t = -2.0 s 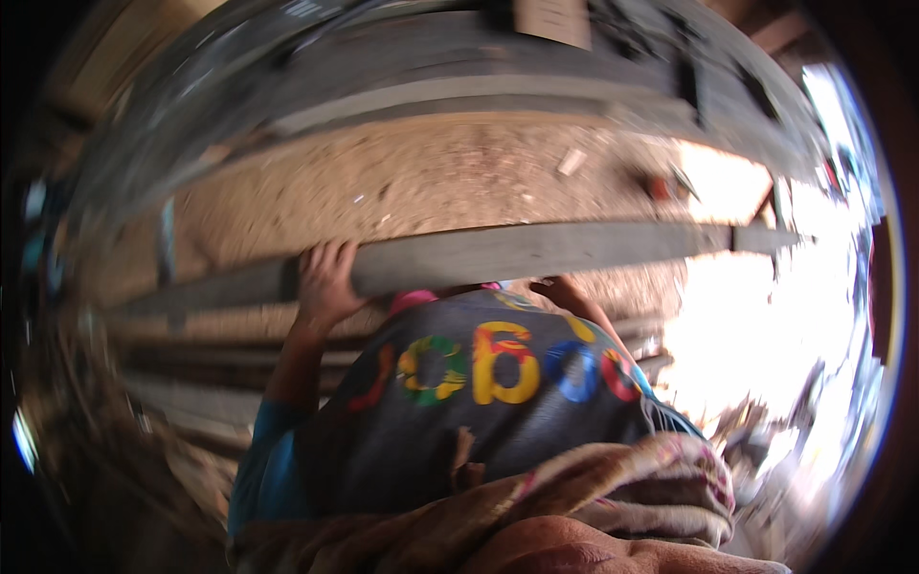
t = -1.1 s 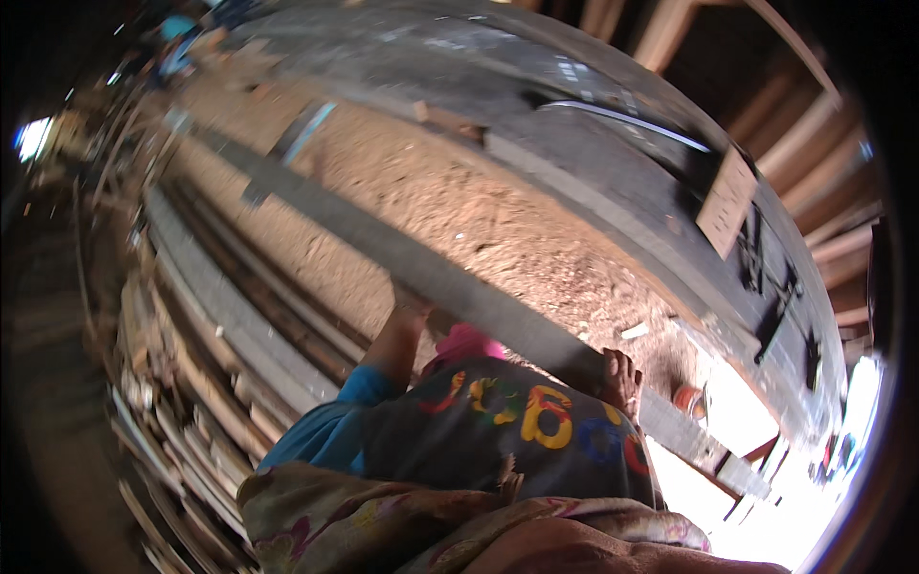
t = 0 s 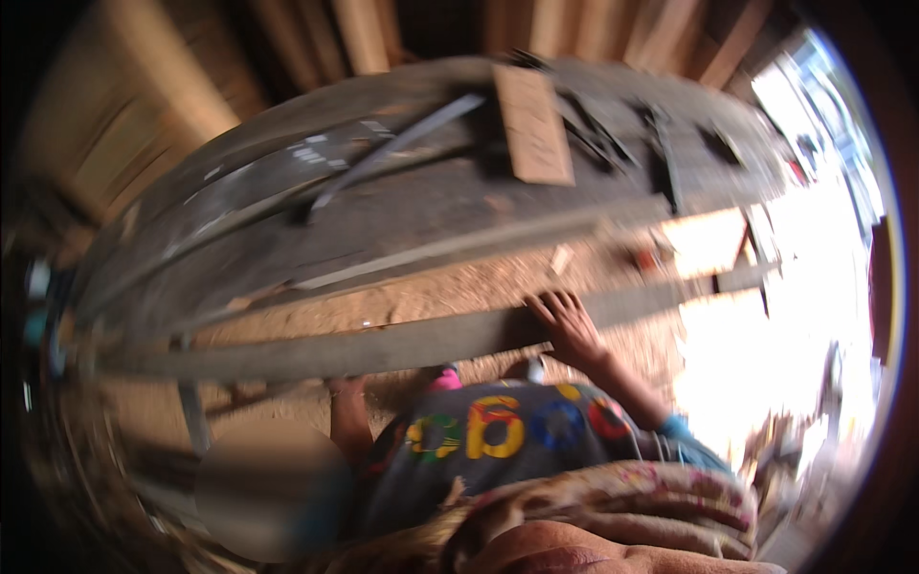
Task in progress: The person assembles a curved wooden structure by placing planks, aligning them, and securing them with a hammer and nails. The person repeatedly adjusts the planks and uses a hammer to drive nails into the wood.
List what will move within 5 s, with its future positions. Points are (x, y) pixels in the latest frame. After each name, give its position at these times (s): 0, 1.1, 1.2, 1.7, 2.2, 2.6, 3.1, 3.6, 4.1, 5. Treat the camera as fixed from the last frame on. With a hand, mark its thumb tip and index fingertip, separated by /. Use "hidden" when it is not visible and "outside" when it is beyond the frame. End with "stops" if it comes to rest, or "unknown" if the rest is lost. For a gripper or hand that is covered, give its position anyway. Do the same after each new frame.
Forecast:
long grey wooden plank: (438, 340) (424, 347) (432, 334) (458, 323) (458, 324) (463, 321) (464, 317) (468, 317) (468, 319) (474, 330)
left hand: (330, 339)/(342, 341) (417, 300)/(362, 297) (437, 288)/(376, 275) (443, 288)/(394, 274) (434, 287)/(403, 288) (434, 287)/(404, 285) (434, 285)/(400, 280) (435, 286)/(403, 282) (438, 285)/(406, 282) (436, 296)/(409, 292)
right hand: (535, 347)/(525, 302) (523, 337)/(528, 280) (523, 335)/(528, 279) (527, 334)/(534, 283) (525, 336)/(531, 287) (526, 335)/(533, 288) (526, 330)/(530, 282) (529, 331)/(532, 285) (530, 331)/(535, 285) (528, 351)/(538, 308)

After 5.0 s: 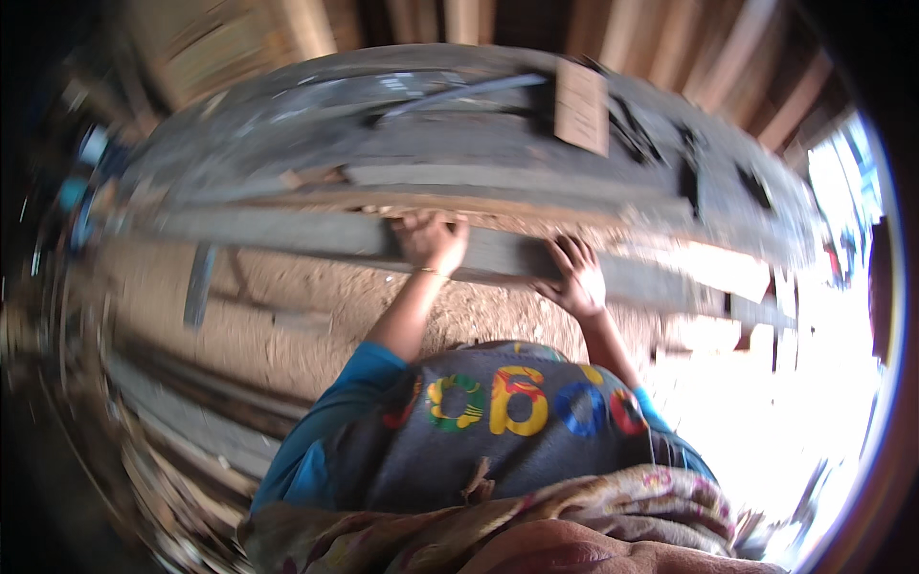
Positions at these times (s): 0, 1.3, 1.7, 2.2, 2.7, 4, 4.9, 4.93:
long grey wooden plank: (491, 254) (642, 291) (648, 283) (639, 243) (631, 237) (528, 225) (521, 229) (521, 227)
left hand: (463, 216)/(439, 215) (649, 315)/(662, 264) (650, 303)/(658, 261) (650, 271)/(659, 210) (627, 275)/(630, 209) (480, 211)/(467, 194) (487, 210)/(473, 196) (489, 210)/(474, 196)
right hand: (538, 284)/(553, 240) (706, 327)/(683, 301) (711, 316)/(687, 290) (707, 278)/(678, 259) (740, 297)/(736, 296) (612, 226)/(617, 211) stops

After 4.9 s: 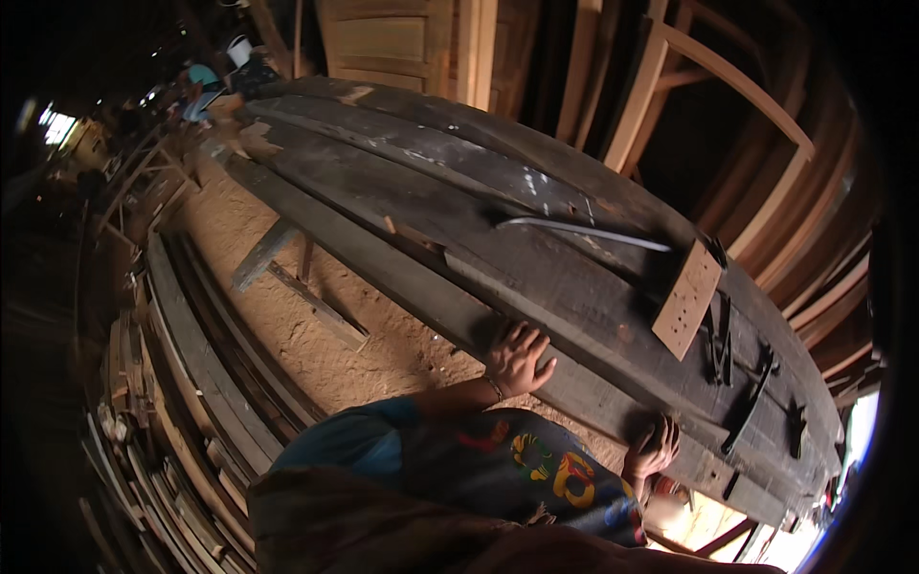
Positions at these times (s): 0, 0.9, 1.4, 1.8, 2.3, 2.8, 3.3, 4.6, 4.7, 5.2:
long grey wooden plank: (567, 385) (569, 382) (569, 387) (569, 388) (573, 390) (568, 387) (562, 382) (772, 568) stops
metal crowbar: (589, 231) (589, 231) (589, 231) (589, 231) (589, 231) (589, 231) (591, 217) hidden (809, 518) hidden
left hand: (548, 359)/(542, 337) (546, 355)/(540, 336) (536, 349)/(533, 332) (533, 346)/(529, 330) (535, 343)/(529, 328) (537, 348)/(532, 322) (606, 231)/(602, 214) (802, 505)/(806, 504) (783, 536)/(784, 536) (727, 529)/(742, 532)

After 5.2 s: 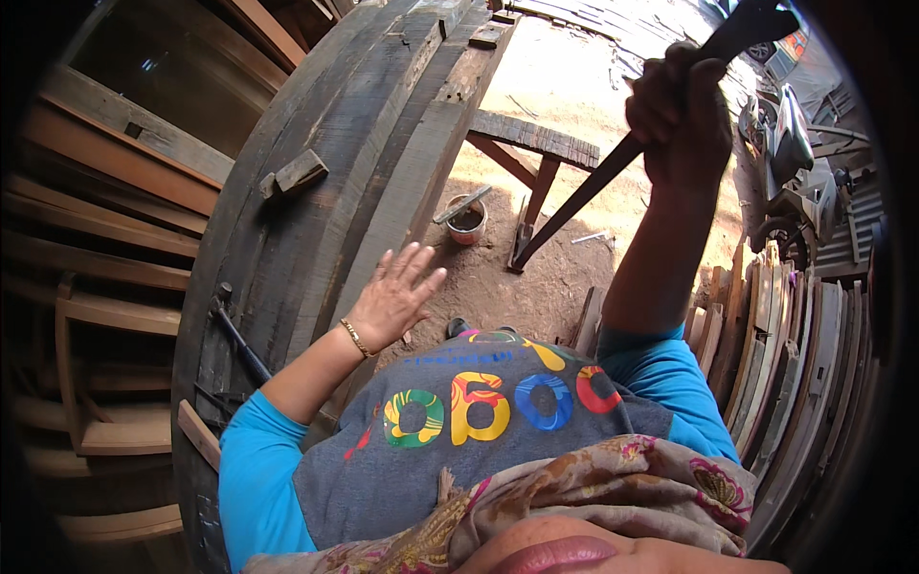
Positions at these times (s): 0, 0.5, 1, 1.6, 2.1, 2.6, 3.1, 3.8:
long grey wooden plank: (366, 280) (336, 360) (335, 365) (333, 385) (314, 433) (312, 433) (309, 430) (314, 444)
metal crowbar: (625, 152) (479, 16) (445, 3) (408, 8) (413, 22) (367, 33) (387, 27) (317, 130)
left hand: (426, 315)/(437, 273) (387, 324)/(331, 296) (380, 331)/(329, 306) (384, 330)/(327, 304) (367, 386)/(317, 364) (363, 383)/(320, 364) (360, 384)/(318, 366) (355, 382)/(315, 367)

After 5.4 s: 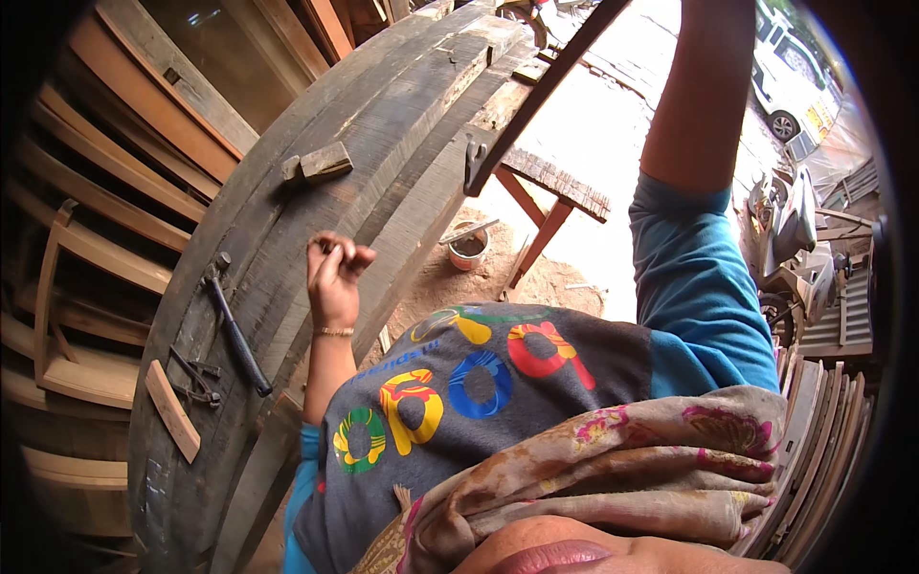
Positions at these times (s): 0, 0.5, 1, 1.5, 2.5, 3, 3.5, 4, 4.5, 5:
long grey wooden plank: (287, 416) (283, 426) (278, 449) (277, 440) (279, 442) (276, 439) (283, 447) (279, 449) (283, 446) (284, 436)
metal crowbar: hidden (518, 44) (502, 37) (511, 35) (482, 25) (472, 42) (448, 44) (425, 62) (388, 94) (439, 127)
left hand: (336, 244)/(336, 236) (259, 403)/(281, 413) (264, 415)/(266, 417) (280, 389)/(281, 397) (280, 399)/(282, 402) (278, 394)/(280, 401) (285, 390)/(285, 392) (281, 395)/(281, 396) (279, 391)/(279, 393) (285, 384)/(281, 384)

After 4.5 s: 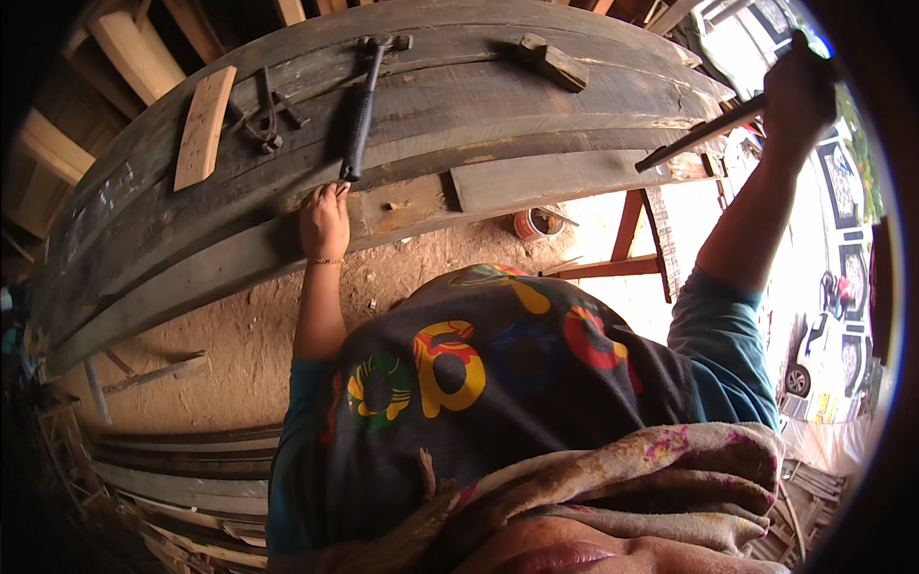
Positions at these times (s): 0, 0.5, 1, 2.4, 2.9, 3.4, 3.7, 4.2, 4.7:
metal crowbar: (732, 118) (718, 157) (689, 17) (467, 52) stops
claw hammer: (365, 108) (365, 108) (365, 108) (365, 108) (365, 108) (365, 108) (365, 108) (365, 108) (344, 89)
left hand: (344, 187)/(338, 188) (354, 186)/(348, 182) (352, 182)/(346, 183) (471, 253)/(467, 236) (428, 215)/(424, 196) (440, 221)/(432, 184) (443, 221)/(432, 186) (512, 188)/(498, 159) (348, 104)/(328, 100)

